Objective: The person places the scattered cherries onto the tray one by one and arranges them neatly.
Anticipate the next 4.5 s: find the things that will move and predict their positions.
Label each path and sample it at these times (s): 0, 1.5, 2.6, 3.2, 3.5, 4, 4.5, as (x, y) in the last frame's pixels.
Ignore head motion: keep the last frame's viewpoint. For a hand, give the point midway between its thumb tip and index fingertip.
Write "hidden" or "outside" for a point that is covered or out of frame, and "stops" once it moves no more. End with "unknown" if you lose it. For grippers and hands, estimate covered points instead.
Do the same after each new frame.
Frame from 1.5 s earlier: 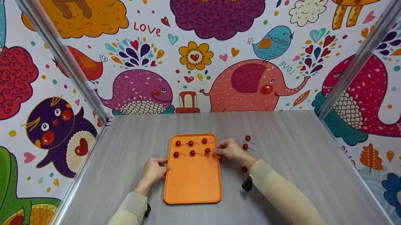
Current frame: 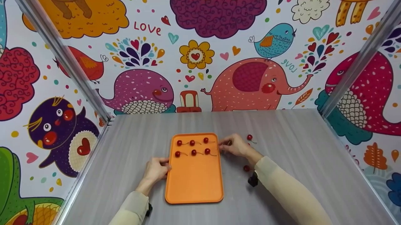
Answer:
red cherry with stem: hidden (238, 152) (236, 152) (238, 152) (236, 149) (228, 149) (215, 152)
right hand: (219, 149) (242, 155) (240, 157) (245, 155) (244, 153) (235, 155) (223, 158)

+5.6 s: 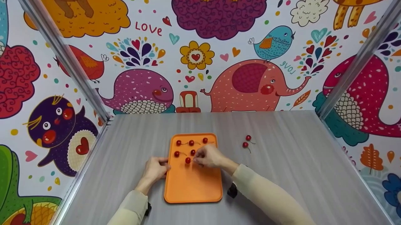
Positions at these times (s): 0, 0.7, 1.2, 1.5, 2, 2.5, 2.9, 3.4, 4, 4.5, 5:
red cherry with stem: (188, 161) (175, 167) (177, 167) (177, 167) (178, 166) stops
right hand: (194, 164) (181, 170) (182, 170) (183, 169) (182, 168) (181, 169) (180, 169) (179, 169) (181, 167) (197, 160) (221, 153)

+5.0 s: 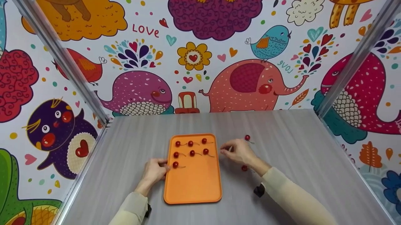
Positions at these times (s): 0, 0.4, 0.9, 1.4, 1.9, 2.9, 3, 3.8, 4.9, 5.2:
red cherry with stem: (247, 137) (247, 137) (247, 137) (247, 137) (247, 139) (234, 139) (232, 140) (211, 149) (193, 166) (192, 166)
right hand: (220, 153) (239, 150) (255, 148) (254, 147) (254, 145) (243, 147) (241, 147) (219, 154) (201, 167) (200, 167)

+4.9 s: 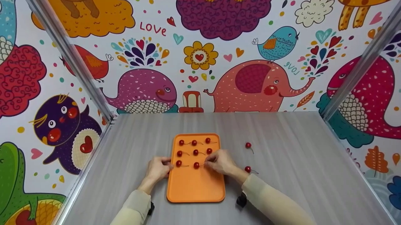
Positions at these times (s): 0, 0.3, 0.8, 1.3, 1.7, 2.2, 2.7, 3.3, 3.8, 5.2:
right hand: (204, 166) (203, 167) (203, 167) (204, 167) (207, 166) (216, 163) (235, 162) (251, 168) (252, 173) (254, 169)

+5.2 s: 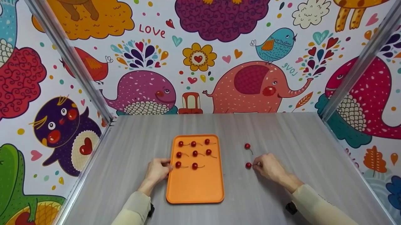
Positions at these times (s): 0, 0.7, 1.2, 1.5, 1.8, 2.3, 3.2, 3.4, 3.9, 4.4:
red cherry with stem: (248, 165) (245, 161) (233, 162) (222, 166) (215, 166) (209, 166) stops
right hand: (254, 170) (251, 162) (239, 163) (227, 165) (219, 165) (216, 167) stops

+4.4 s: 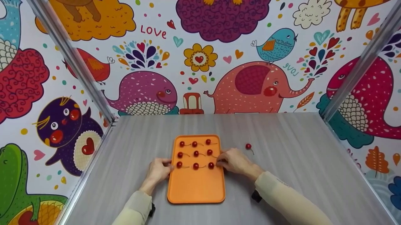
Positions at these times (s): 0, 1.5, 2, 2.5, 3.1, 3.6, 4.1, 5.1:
red cherry with stem: (248, 146) (248, 146) (247, 149) (246, 148) (246, 146) (246, 144) (239, 152) (209, 157)
right hand: (216, 166) (257, 154) (253, 153) (250, 153) (250, 154) (251, 152) (246, 155) (216, 162)

